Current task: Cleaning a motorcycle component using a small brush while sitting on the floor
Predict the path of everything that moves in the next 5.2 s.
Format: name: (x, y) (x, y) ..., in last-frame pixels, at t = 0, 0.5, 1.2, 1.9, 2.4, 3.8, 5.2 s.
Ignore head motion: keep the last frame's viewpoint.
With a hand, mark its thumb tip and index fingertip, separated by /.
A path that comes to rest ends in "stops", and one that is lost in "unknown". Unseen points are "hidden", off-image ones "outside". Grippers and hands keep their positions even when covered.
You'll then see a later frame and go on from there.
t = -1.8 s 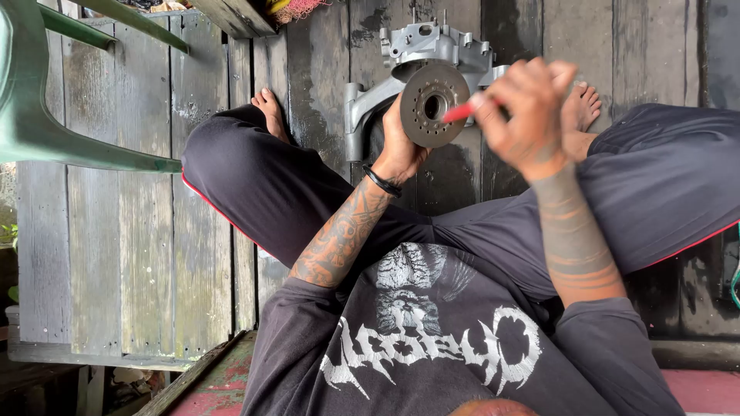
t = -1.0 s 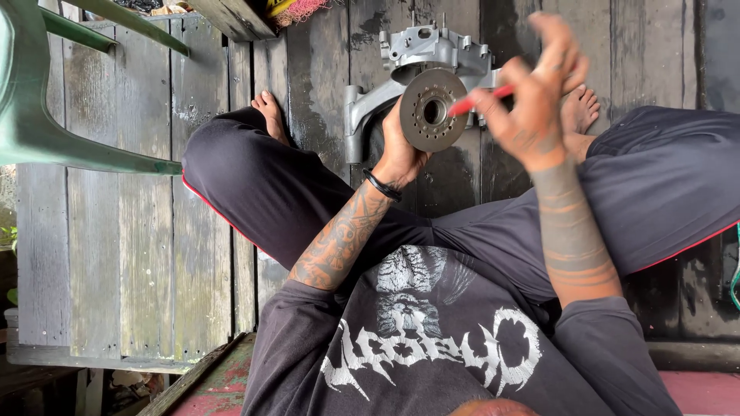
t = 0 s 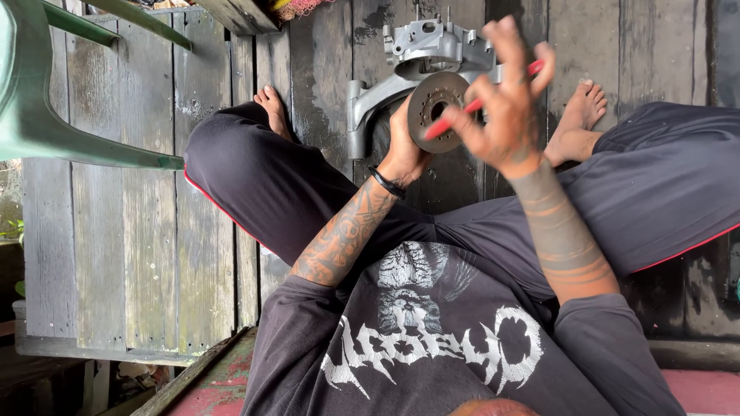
small red brush: (482, 101) (514, 68) (472, 111) (483, 96) (470, 105) (483, 98) (482, 93)
right hand: (445, 110)/(473, 107) (483, 64)/(508, 71) (432, 128)/(466, 117) (446, 103)/(472, 104) (437, 108)/(462, 114) (447, 98)/(472, 105) (450, 90)/(469, 98)

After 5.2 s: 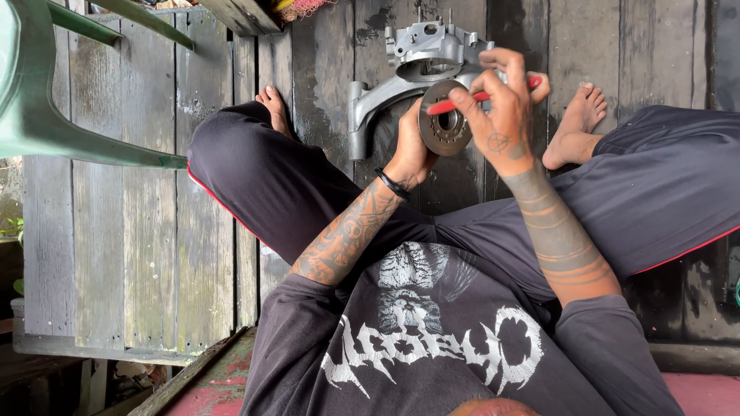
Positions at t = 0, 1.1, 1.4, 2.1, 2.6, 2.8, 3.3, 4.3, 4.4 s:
small red brush: (483, 96) (482, 101) (479, 110) (518, 80) (482, 115) (515, 84) (521, 78) (476, 115) (503, 90)
right hand: (452, 92)/(470, 100) (448, 103)/(469, 108) (446, 115)/(467, 114) (483, 72)/(505, 83) (444, 120)/(470, 119) (478, 80)/(499, 88) (486, 71)/(508, 79) (442, 121)/(470, 122) (468, 88)/(492, 96)

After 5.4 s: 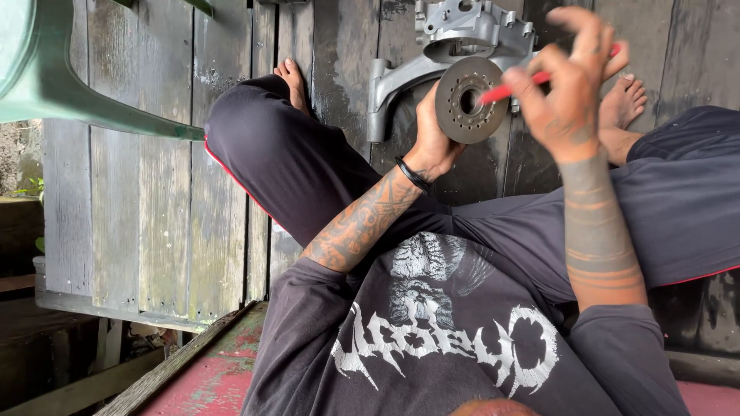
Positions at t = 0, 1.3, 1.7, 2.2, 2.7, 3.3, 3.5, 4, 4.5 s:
small red brush: (545, 75) (518, 108) (518, 104) (524, 91) (555, 68) (519, 93) (553, 65) (560, 67) (520, 97)
right hand: (507, 71)/(533, 81) (477, 109)/(507, 114) (478, 104)/(508, 111) (487, 86)/(511, 99) (519, 54)/(542, 68) (484, 93)/(506, 100) (522, 52)/(536, 66) (522, 53)/(549, 67) (484, 96)/(508, 103)

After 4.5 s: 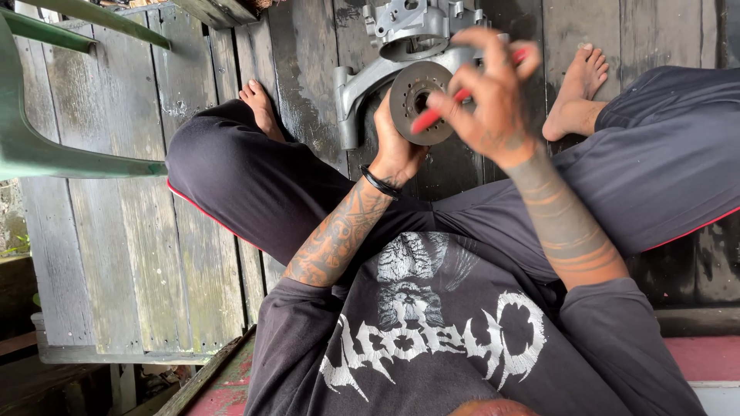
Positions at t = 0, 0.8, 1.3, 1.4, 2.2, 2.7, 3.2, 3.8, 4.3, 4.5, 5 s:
small red brush: (465, 92) (460, 85) (457, 88) (490, 51) (483, 66) (520, 40) (484, 81) (486, 80) (507, 57) (466, 101) (501, 66)
right hand: (428, 97)/(456, 99) (424, 90)/(449, 93) (422, 99)/(452, 93) (453, 48)/(478, 52) (452, 51)/(471, 71) (493, 19)/(510, 45) (460, 64)/(469, 82) (457, 65)/(467, 79) (480, 41)/(496, 65) (433, 91)/(456, 104) (470, 49)/(489, 70)

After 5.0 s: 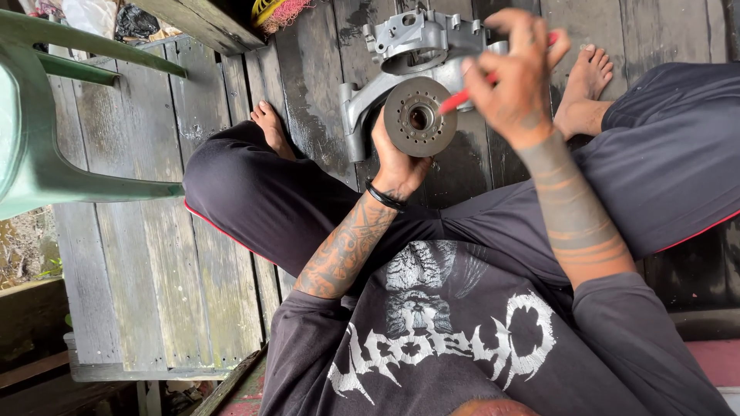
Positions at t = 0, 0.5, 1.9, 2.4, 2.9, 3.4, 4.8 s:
small red brush: (495, 76) (501, 64) (460, 112) (485, 79) (496, 65) (473, 97) (468, 91)
left hand: (392, 105)/(412, 101) (393, 106)/(413, 105) (400, 107)/(423, 103) stops
right hand: (464, 63)/(484, 81) (473, 50)/(494, 72) (428, 101)/(453, 113) (454, 64)/(471, 82) (467, 50)/(489, 72) (441, 86)/(459, 96) (442, 82)/(462, 93)

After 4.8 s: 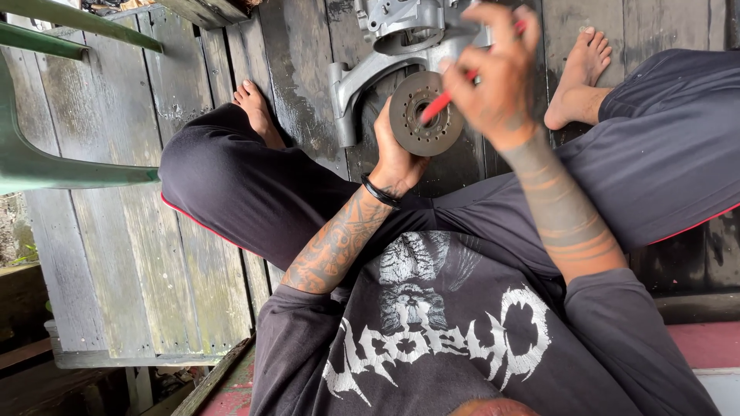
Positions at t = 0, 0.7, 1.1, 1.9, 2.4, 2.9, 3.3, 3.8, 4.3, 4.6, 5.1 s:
round metal clutch disc: (425, 113) (423, 113) (424, 114) (425, 114) (429, 116) (432, 116) (430, 117) (434, 120) (433, 122) (436, 122) (439, 131)
small red brush: (471, 75) (457, 94) (456, 96) (460, 94) (474, 78) (509, 41) (502, 42) (476, 75) (455, 105) (476, 84) (499, 95)
left hand: (398, 94)/(422, 91) (397, 94)/(421, 93) (398, 94)/(424, 91) (399, 95)/(422, 93) (402, 98)/(422, 99) (400, 101)/(421, 102) (404, 99)/(425, 98) (409, 101)/(426, 97) (414, 102)/(429, 105) (411, 101)/(430, 100) (418, 116)/(431, 114)
right hand: (443, 65)/(464, 78) (423, 85)/(448, 99) (424, 88)/(447, 101) (429, 82)/(452, 95) (447, 65)/(466, 77) (485, 19)/(502, 47) (478, 20)/(501, 52) (446, 58)/(468, 72) (425, 93)/(442, 100) (444, 71)/(466, 81) (466, 79)/(489, 98)

